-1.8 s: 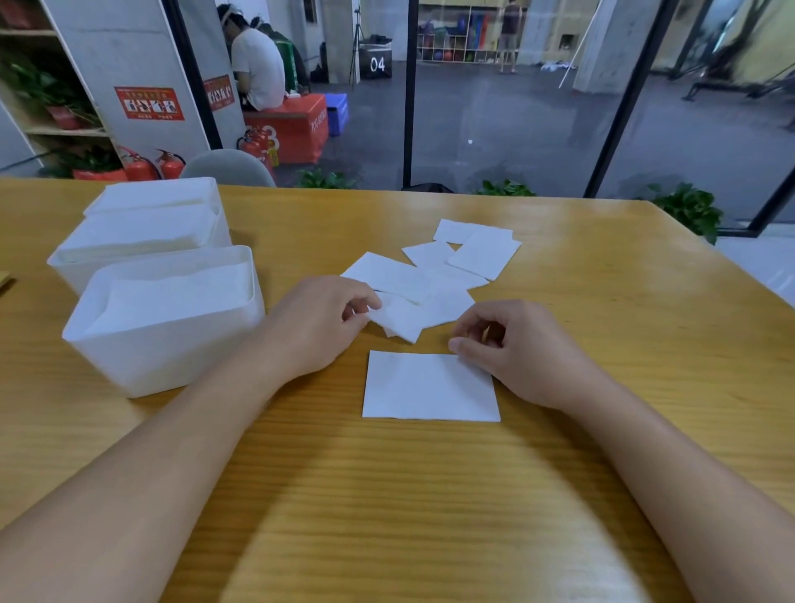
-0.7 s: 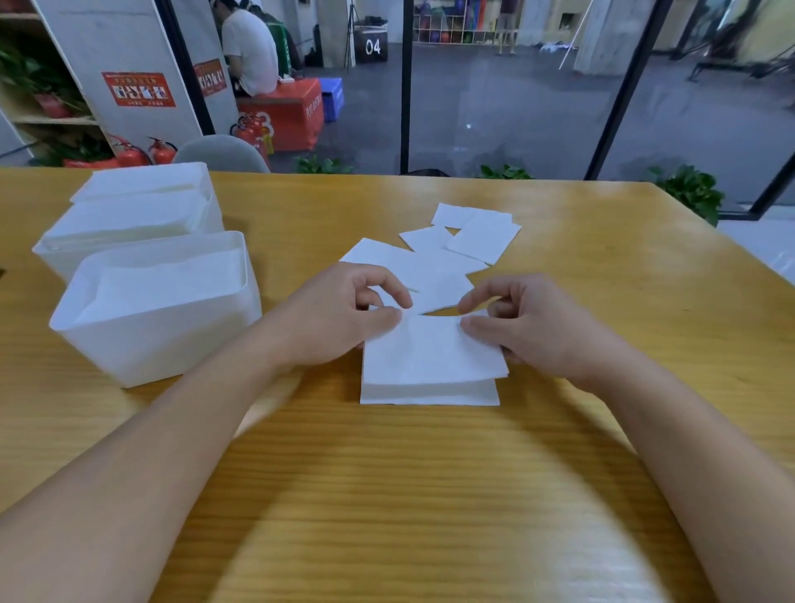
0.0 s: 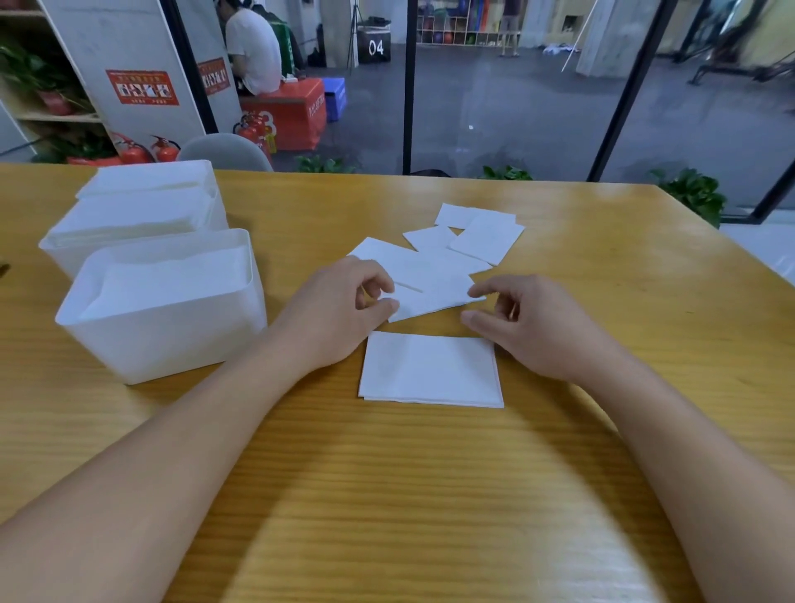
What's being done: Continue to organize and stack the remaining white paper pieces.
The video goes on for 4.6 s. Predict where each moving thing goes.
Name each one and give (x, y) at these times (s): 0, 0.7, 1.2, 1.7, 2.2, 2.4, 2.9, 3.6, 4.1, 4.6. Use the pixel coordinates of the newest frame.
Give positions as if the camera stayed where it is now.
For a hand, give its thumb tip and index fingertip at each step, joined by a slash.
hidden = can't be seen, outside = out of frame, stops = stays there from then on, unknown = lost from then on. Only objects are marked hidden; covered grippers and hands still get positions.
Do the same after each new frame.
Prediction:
white paper napkin: (432, 296) (439, 317) (437, 307) (431, 371) (435, 374) (435, 374) (435, 374) (435, 374) hidden hidden
white paper napkin: (390, 260) (390, 260) (390, 260) (390, 260) (390, 260) (411, 265) (417, 292) (437, 295) (434, 374) (432, 375)
left hand: (397, 304)/(393, 300) (404, 292)/(408, 279) (405, 294)/(409, 269) (406, 358)/(414, 309) (402, 295)/(386, 292) (386, 287)/(394, 267) (396, 292)/(386, 269) (410, 252)/(406, 243) (414, 320)/(411, 303) (407, 327)/(407, 315)
right hand: (467, 313)/(470, 301) (470, 313)/(481, 318) (475, 280)/(472, 268) (464, 355)/(467, 330) (466, 324)/(486, 328) (464, 318)/(479, 332) (454, 304)/(448, 291) (472, 281)/(465, 266) (477, 327)/(468, 315) (461, 296)/(460, 278)

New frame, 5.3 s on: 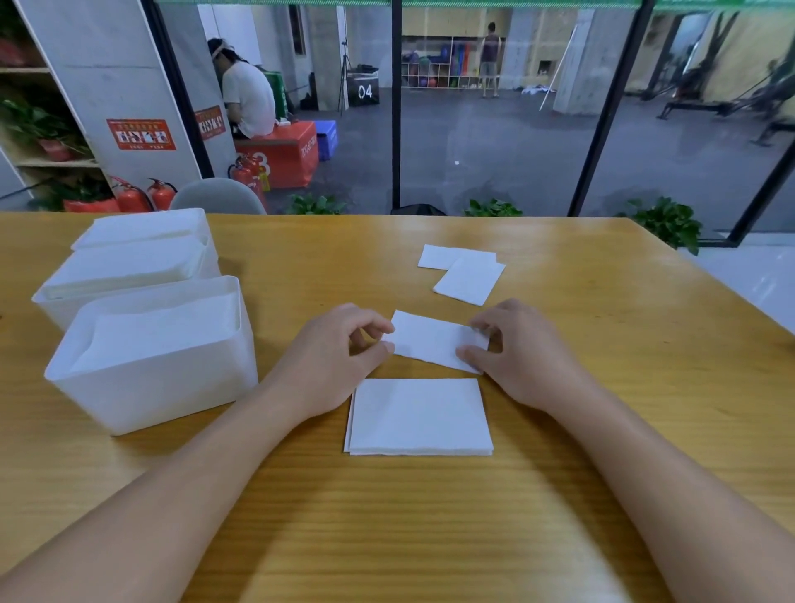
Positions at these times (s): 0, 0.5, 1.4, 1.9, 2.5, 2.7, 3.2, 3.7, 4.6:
white paper napkin: (435, 341) (409, 335) (421, 408) (418, 413) (418, 413) (418, 413) (418, 413) (418, 413) hidden
white paper napkin: (470, 280) (470, 280) (470, 280) (468, 279) (420, 340) (423, 339) (423, 347) (420, 324) (421, 391)
white paper napkin: (451, 256) (451, 256) (451, 256) (451, 256) (388, 313) (391, 322) stops
left hand: (391, 343)/(394, 334) (392, 305)/(391, 287) (395, 365)/(387, 370) (394, 348)/(373, 356) (387, 341)/(380, 348) (392, 352)/(384, 357) (403, 352)/(392, 351) (392, 325)/(405, 326) (392, 346)/(398, 336)
right hand: (461, 347)/(470, 326) (447, 330)/(454, 329) (459, 368)/(468, 374) (451, 325)/(463, 300) (442, 351)/(434, 331) (439, 347)/(447, 307) (450, 326)/(443, 324) (437, 329)/(444, 275) (460, 370)/(446, 352)

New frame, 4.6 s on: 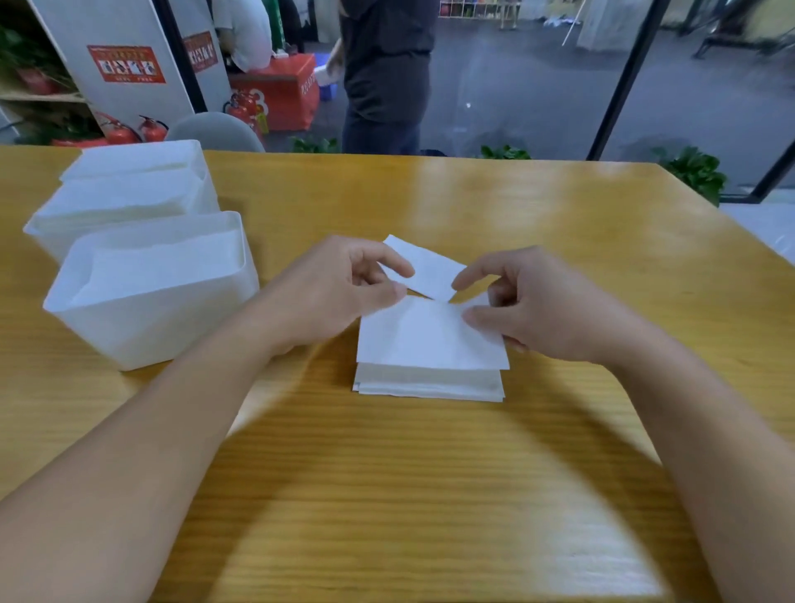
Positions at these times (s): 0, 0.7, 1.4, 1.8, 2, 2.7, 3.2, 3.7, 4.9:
white paper napkin: (432, 334) (428, 355) (428, 355) hidden hidden hidden hidden hidden hidden
white paper napkin: (422, 267) (417, 268) (416, 281) (426, 345) (425, 355) hidden hidden hidden hidden
stack of white paper napkins: (430, 380) (430, 380) (430, 380) (430, 380) (430, 380) (429, 370) (424, 355) (420, 351) (210, 372)
left hand: (404, 287)/(410, 277) (385, 277)/(388, 265) (386, 249)/(377, 219) (390, 319)/(390, 285) (398, 314)/(392, 283) (402, 362)/(396, 268) (393, 345)/(366, 253) (391, 342)/(373, 275) (162, 334)/(130, 273)
right hand: (475, 313)/(461, 295) (442, 277)/(464, 271) (465, 258)/(470, 245) (480, 315)/(476, 301) (478, 312)/(483, 298) (451, 366)/(451, 336) (447, 349)/(452, 303) (464, 345)/(469, 273) (335, 332)/(366, 313)

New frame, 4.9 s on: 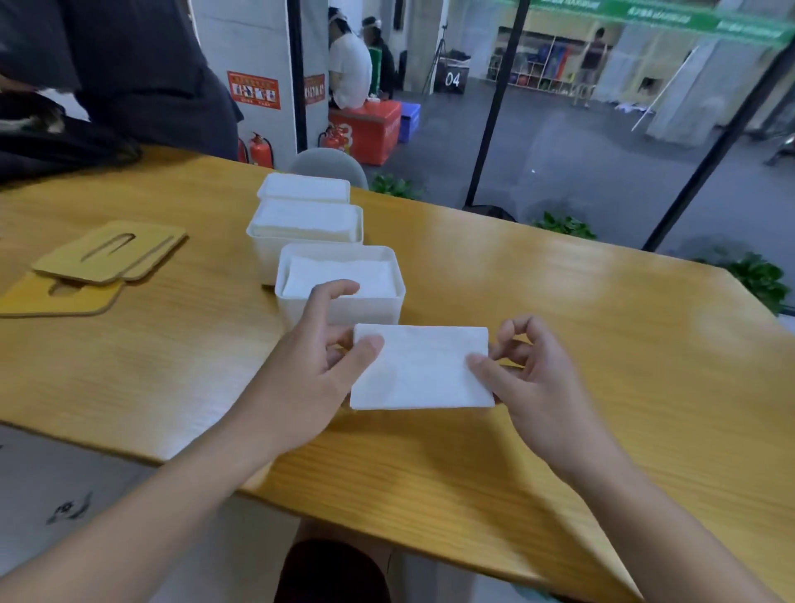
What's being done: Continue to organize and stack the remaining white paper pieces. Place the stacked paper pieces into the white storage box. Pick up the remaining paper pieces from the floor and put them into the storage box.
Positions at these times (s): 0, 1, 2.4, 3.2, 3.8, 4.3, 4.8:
stack of white paper napkins: (421, 367) (349, 272) (338, 280) stops
left hand: (379, 333)/(362, 288) (335, 256)/(330, 252) (526, 317)/(524, 307) (631, 228)/(616, 222) outside outside outside
right hand: (479, 359)/(503, 350) (364, 278)/(368, 266) (535, 321)/(533, 303) (720, 211)/(698, 225) outside outside outside

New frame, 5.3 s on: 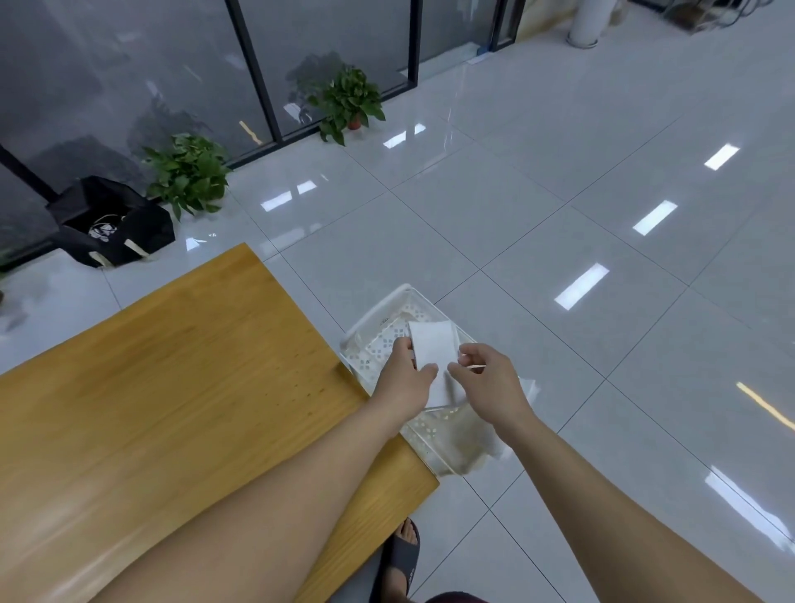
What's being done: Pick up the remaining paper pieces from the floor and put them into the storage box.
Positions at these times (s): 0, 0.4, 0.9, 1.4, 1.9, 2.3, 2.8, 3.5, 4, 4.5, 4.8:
bundle of white paper napkins: (436, 361) (439, 360) (414, 352) (361, 369) (90, 513) outside outside outside outside stops
bundle of white paper napkins: hidden hidden hidden hidden hidden hidden hidden hidden hidden (419, 357) (434, 363)
left hand: (429, 361)/(422, 345) (422, 359)/(442, 338) (394, 340)/(400, 338) (331, 374)/(334, 356) (17, 572)/outside outside outside outside outside (364, 403)/(366, 403) (410, 376)/(406, 372)
right hand: (454, 365)/(458, 353) (443, 331)/(458, 299) (440, 342)/(432, 332) (392, 355)/(389, 356) (115, 496)/(109, 481) outside outside outside outside (402, 385)/(405, 370) (456, 378)/(467, 361)

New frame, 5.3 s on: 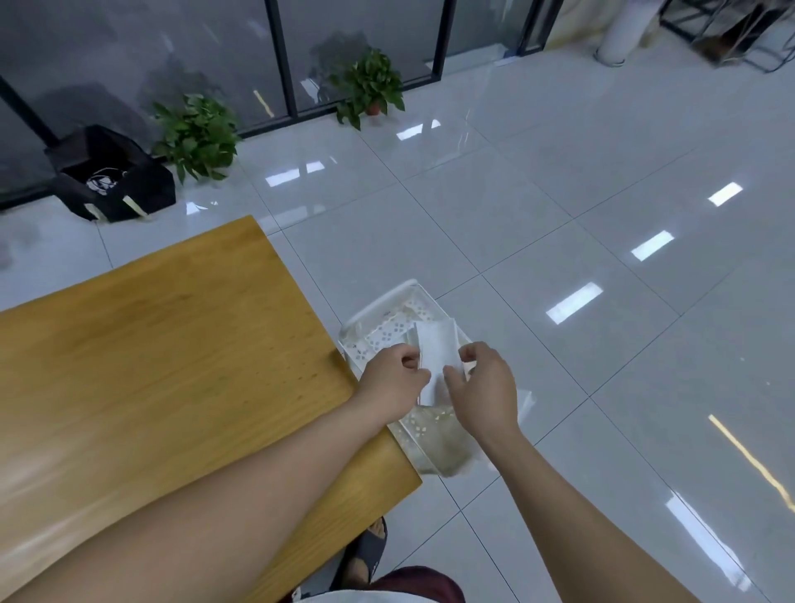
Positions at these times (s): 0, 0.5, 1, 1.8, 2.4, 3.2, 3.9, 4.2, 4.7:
bundle of white paper napkins: (437, 361) (438, 361) (424, 356) (254, 389) outside outside outside outside outside
left hand: (426, 367)/(419, 348) (426, 367)/(428, 361) (409, 355)/(425, 330) (240, 390)/(235, 376) outside outside outside outside outside
right hand: (451, 370)/(461, 359) (441, 366)/(447, 369) (452, 330)/(466, 320) (285, 362)/(277, 357) outside outside outside outside outside

